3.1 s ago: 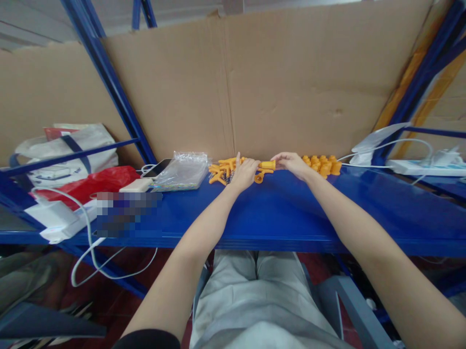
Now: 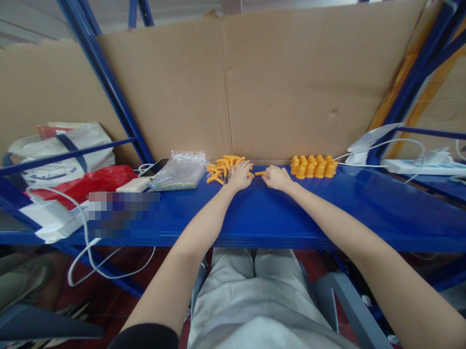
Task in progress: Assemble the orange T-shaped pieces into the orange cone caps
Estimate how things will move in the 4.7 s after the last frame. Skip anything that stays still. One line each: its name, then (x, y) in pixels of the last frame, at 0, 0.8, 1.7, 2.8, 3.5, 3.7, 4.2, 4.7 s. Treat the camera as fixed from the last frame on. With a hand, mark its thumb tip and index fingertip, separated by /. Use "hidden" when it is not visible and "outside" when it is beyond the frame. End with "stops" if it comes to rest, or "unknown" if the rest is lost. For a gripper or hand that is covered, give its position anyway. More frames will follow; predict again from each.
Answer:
orange cone cap: (262, 174) (264, 168) (263, 168) (271, 161) (307, 177) (307, 178) (308, 178) (302, 180)
orange T-shaped corkscrew: (251, 174) (257, 167) (255, 174) (255, 175) (248, 173) (249, 173) stops
left hand: (249, 175)/(252, 165) (257, 169)/(260, 166) (263, 168)/(262, 174) (265, 167)/(265, 172) (242, 167)/(250, 166) (245, 173)/(252, 170) stops
right hand: (263, 175)/(264, 176) (264, 169)/(258, 166) (265, 165)/(260, 168) (275, 158)/(269, 158) (303, 171)/(304, 164) (304, 170)/(306, 165) (303, 168)/(308, 164) (287, 173)/(293, 164)

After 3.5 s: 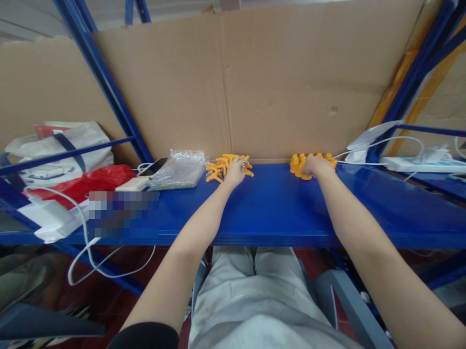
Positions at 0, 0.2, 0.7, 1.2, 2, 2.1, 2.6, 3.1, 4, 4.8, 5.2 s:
orange cone cap: (306, 175) (306, 176) (307, 176) (301, 179) (278, 169) (278, 169) (276, 169) (272, 167) stops
left hand: (241, 166)/(249, 165) (244, 172)/(251, 169) (245, 174)/(251, 170) (244, 173)/(251, 170) (245, 169)/(250, 166) (245, 169)/(250, 166) (247, 169)/(253, 167) (254, 170)/(257, 171) (254, 170)/(255, 171) stops
right hand: (302, 169)/(303, 163) (303, 169)/(305, 163) (302, 166)/(307, 162) (286, 172)/(292, 162) (276, 174)/(275, 171) (276, 174)/(275, 171) (276, 173)/(274, 170) (271, 172)/(266, 166) (272, 162)/(272, 170) (272, 159)/(273, 172) (270, 167)/(269, 166)

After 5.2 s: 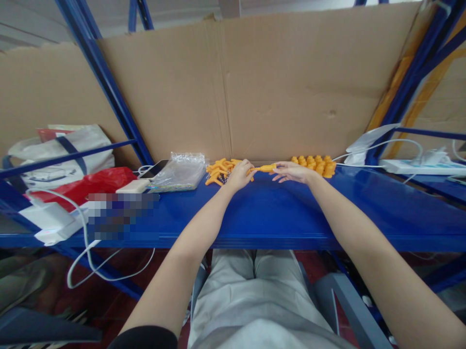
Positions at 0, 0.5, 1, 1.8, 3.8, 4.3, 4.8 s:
orange cone cap: (269, 169) (269, 170) (269, 171) (269, 173) (288, 162) hidden hidden
orange T-shaped corkscrew: (253, 171) (253, 172) (253, 172) (255, 173) (289, 147) hidden hidden
right hand: (270, 169)/(269, 168) (271, 166)/(270, 172) (269, 167)/(267, 168) (266, 177)/(262, 172) (287, 153)/(287, 150) unknown

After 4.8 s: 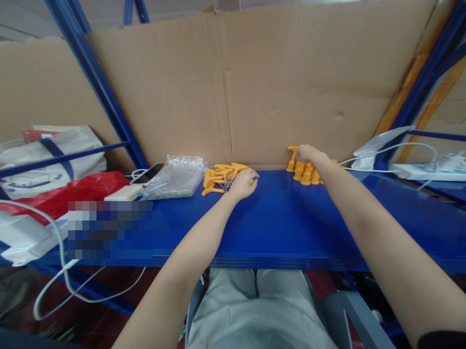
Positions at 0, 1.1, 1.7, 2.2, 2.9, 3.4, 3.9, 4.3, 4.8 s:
orange cone cap: hidden (280, 181) (280, 180) (276, 182) (270, 182) (276, 177) (273, 176) stops
orange T-shaped corkscrew: hidden hidden (245, 163) (243, 169) (236, 166) (253, 173) (254, 176) stops
left hand: (255, 179)/(259, 179) (244, 183)/(246, 183) (249, 171)/(245, 157) (247, 171)/(242, 165) (242, 162)/(236, 160) (254, 174)/(255, 166) (256, 179)/(254, 174) stops

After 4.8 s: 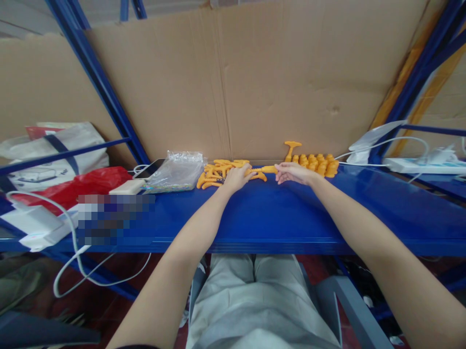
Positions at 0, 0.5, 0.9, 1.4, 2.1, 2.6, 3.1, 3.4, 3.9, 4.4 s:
right hand: (271, 167)/(275, 170) (271, 168)/(275, 172) (273, 164)/(273, 174) (272, 164)/(275, 170) (271, 166)/(274, 167) (269, 169)/(275, 171) (267, 162)/(271, 169) (266, 169)/(264, 161) (266, 175)/(267, 175) (269, 172)/(273, 176)

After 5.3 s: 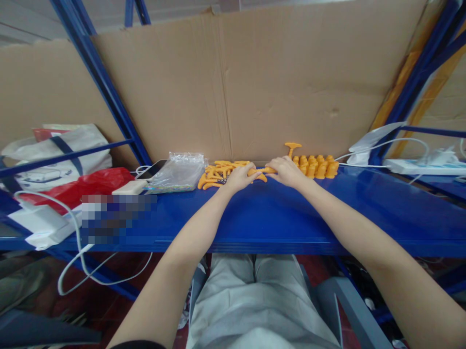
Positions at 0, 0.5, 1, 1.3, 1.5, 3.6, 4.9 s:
orange cone cap: (271, 171) (272, 171) (273, 172) (271, 173) (269, 173) (288, 162) (289, 163)
orange T-shaped corkscrew: (253, 172) (254, 169) (255, 170) (254, 171) (254, 172) (294, 146) (294, 146)
right hand: (265, 174)/(264, 170) (266, 174)/(265, 174) (265, 177)/(267, 178) (265, 175)/(265, 176) (264, 175)/(264, 175) (276, 155)/(281, 156) (282, 156)/(287, 154)

